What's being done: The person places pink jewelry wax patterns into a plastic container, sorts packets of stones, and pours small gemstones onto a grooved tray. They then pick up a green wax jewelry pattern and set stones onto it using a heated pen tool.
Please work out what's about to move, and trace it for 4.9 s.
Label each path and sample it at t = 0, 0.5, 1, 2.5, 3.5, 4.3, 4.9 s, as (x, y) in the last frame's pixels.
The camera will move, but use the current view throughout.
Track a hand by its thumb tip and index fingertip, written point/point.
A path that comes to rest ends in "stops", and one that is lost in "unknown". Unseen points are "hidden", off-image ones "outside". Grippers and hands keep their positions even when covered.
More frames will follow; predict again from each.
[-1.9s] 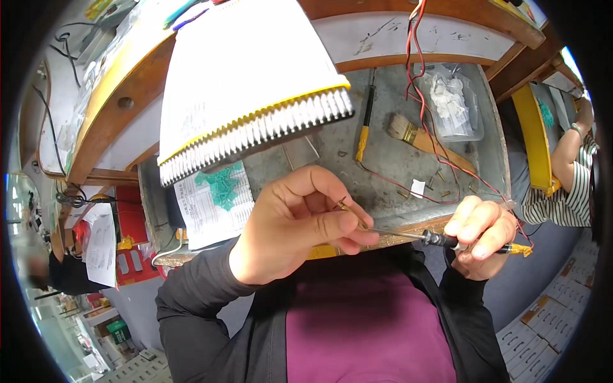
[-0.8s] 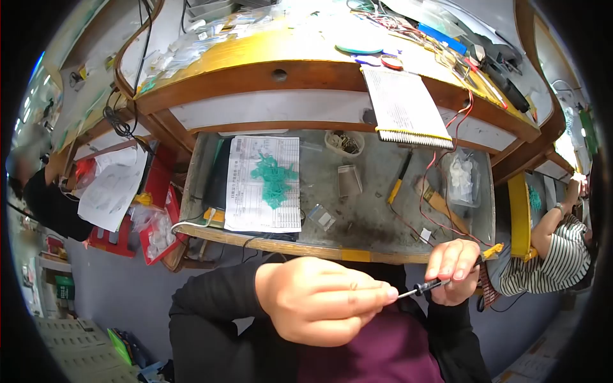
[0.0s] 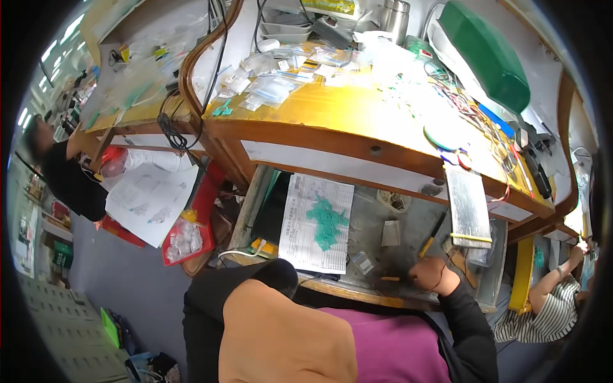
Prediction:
stone packet labeled RS1.6: hidden (273, 68) (289, 67) hidden hidden (257, 100) (257, 100)
left hand: outside (241, 233)/(275, 233) (282, 91)/(271, 73) (357, 108)/(358, 85) (360, 111)/(361, 91) (307, 120)/(309, 106) (253, 119)/(240, 108)
right hand: (416, 279)/(413, 279) (431, 280)/(433, 278) (443, 276)/(443, 273) (506, 37)/(506, 40) (443, 22)/(447, 27) (571, 152)/(568, 147) (393, 242)/(391, 238)

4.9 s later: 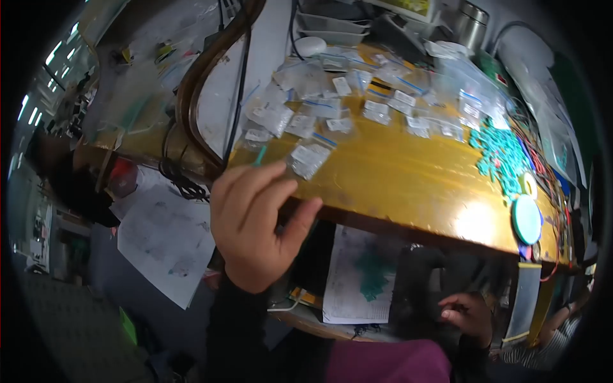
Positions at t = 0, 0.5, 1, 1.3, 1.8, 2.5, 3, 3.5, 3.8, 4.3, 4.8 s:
stone packet labeled RS1.5: hidden (329, 108) (329, 108) (329, 108) (329, 108) (329, 108) (330, 111) (330, 115) (329, 116) (343, 68) (308, 66)
stone packet labeled RS1.6: (309, 157) (316, 157) (350, 160) stops
stone packet labeled RS1.4: (303, 123) (303, 123) (323, 110) (344, 122) hidden hidden hidden (322, 132) hidden hidden hidden
small clear stone packet: (339, 125) (339, 125) (339, 125) (357, 110) (356, 113) (355, 116) (355, 116) (355, 116) (355, 116) hidden hidden
stone packet labeled RS1.2: (345, 85) (345, 85) (345, 85) (345, 85) (345, 85) (345, 85) (366, 116) (369, 110) (369, 110) hidden hidden
left hand: (308, 197)/(288, 186) (340, 220)/(296, 183) (391, 220)/(343, 157) (393, 223)/(356, 159) (384, 163)/(397, 130) (324, 108)/(339, 99) (317, 118)/(342, 102) (281, 105)/(314, 94) (309, 101)/(323, 92) (311, 102)/(309, 87) (303, 75)/(291, 64)
right hand: (444, 314)/(442, 305) (426, 297)/(422, 286) (425, 300)/(421, 289) (426, 296)/(425, 278) (425, 302)/(425, 284) (424, 300)/(424, 283) (419, 295)/(418, 279) (417, 297)/(415, 281) (422, 305)/(420, 290) (435, 324)/(429, 310) (455, 350)/(455, 337)

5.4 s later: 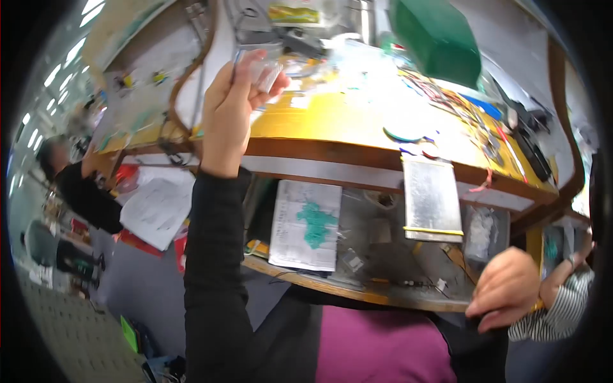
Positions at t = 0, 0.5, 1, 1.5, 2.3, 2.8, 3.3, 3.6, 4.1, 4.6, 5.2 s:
black and beige cloth pad: hidden hidden hidden hidden hidden hidden hidden hidden (515, 119) (521, 121) (486, 200)
stone packet labeled RS1.5: (262, 71) (382, 183) (409, 172) (410, 184) (407, 182) (382, 193) (377, 199) (374, 328) (381, 299) (386, 274) (386, 274)
left hand: (245, 64)/(265, 55) (404, 189)/(397, 179) (395, 178)/(393, 148) (393, 171)/(380, 135) (389, 168)/(377, 130) (387, 198)/(384, 145) (382, 201)/(382, 180) (412, 304)/(408, 296) (391, 271)/(402, 266) (317, 249)/(322, 246) (283, 230)/(273, 216)
right hand: (476, 326)/(469, 310) (441, 195)/(434, 173) (430, 165)/(433, 157) (430, 183)/(435, 170) (429, 180)/(432, 154) (405, 168)/(404, 165) (407, 205)/(409, 195) (431, 309)/(443, 300) (509, 122)/(522, 121) (520, 123)/(526, 108) (496, 219)/(492, 182)

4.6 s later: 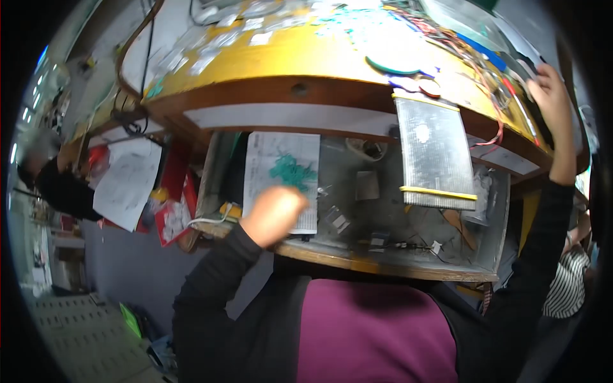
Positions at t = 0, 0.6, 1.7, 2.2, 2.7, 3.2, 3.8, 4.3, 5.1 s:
printed paper sheet: (283, 179) (283, 184) (257, 239) (205, 92) (205, 48) (123, 149) (270, 195) stops
pile of green wax patterns: (291, 172) (291, 172) (270, 229) (221, 65) (273, 41) (279, 44) stops
black and beige cloth pad: (530, 79) (506, 158) (495, 160) (480, 161) (483, 172) (483, 168) (491, 179) (473, 158) (468, 135)
left hand: (294, 210)/(300, 206) (255, 190)/(243, 176) (210, 236)/(217, 225) (143, 107)/(156, 88) (149, 46)/(166, 37) (80, 165)/(81, 139) (246, 52)/(242, 46) (337, 4)/outside (240, 41)/(257, 24)
right hand: (529, 80)/(535, 66) (515, 184)/(516, 137) (497, 179)/(502, 137) (492, 181)/(494, 150) (495, 188)/(497, 158) (484, 184)/(493, 165) (486, 221)/(512, 147) (466, 195)/(485, 130) (483, 169)/(483, 93)

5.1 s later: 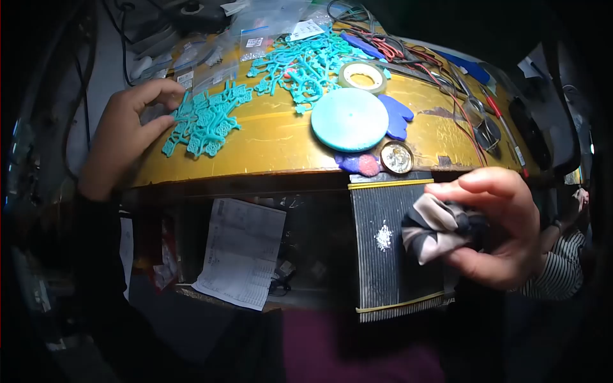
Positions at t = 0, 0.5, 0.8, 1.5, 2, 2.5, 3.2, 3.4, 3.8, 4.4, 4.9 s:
heated pen tool with brass tip: (386, 275) (386, 275) (386, 275) (386, 275) (386, 275) (386, 275) (386, 275) (386, 275) (381, 283) (505, 262) (465, 238)
green floral wax pattern: hidden hidden hidden hidden (168, 164) (178, 209) (272, 285) (257, 310) (220, 336) (329, 279) (352, 269)
black and beige cloth pad: (441, 230) (394, 239) (426, 251) (418, 247) (411, 240) (406, 232) hidden hidden hidden (474, 81) (474, 81)
left hand: (165, 122)/(180, 93) (136, 141)/(149, 105) (127, 141)/(140, 113) (169, 145)/(163, 122) (168, 197)/(161, 163) (189, 222)/(182, 207) (271, 328)/(257, 300) (250, 356)/(237, 320) (210, 366)/(212, 347) (323, 334)/(289, 281) (340, 301)/(333, 268)
right hand: (456, 257)/(469, 180) (403, 266)/(418, 202) (422, 270)/(443, 220) (413, 273)/(434, 228) (416, 268)/(438, 229) (412, 250)/(437, 207) (488, 272)/(484, 269) (410, 261)/(406, 254) (391, 287)/(392, 282) (544, 323)/(517, 267) (496, 267)/(482, 241)

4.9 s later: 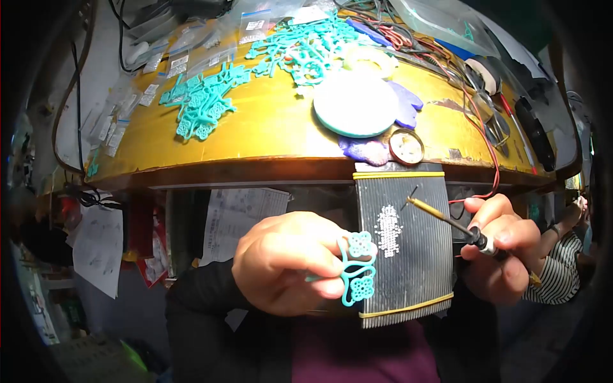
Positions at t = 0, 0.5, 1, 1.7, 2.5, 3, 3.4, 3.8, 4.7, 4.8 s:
heated pen tool with brass tip: (476, 237) (496, 245) (481, 246) (479, 199) (480, 196) (490, 189) (488, 189) (488, 192) (490, 187) (491, 188)
green floral wax pattern: (355, 268) (359, 279) (348, 327) (339, 351) (256, 137) stops
left hand: (343, 305)/(337, 267) (338, 313)/(330, 272) (317, 340)/(321, 314) (303, 364)/(318, 345) (228, 153)/(223, 122) outside outside outside outside outside
right hand: (510, 268)/(496, 240) (501, 279)/(515, 252) (505, 269)/(512, 240) (506, 227)/(507, 207) (506, 208)/(505, 204) (522, 205)/(510, 197) (516, 199)/(510, 193) (518, 199)/(512, 194) (520, 195)/(513, 188) (521, 196)/(515, 185)

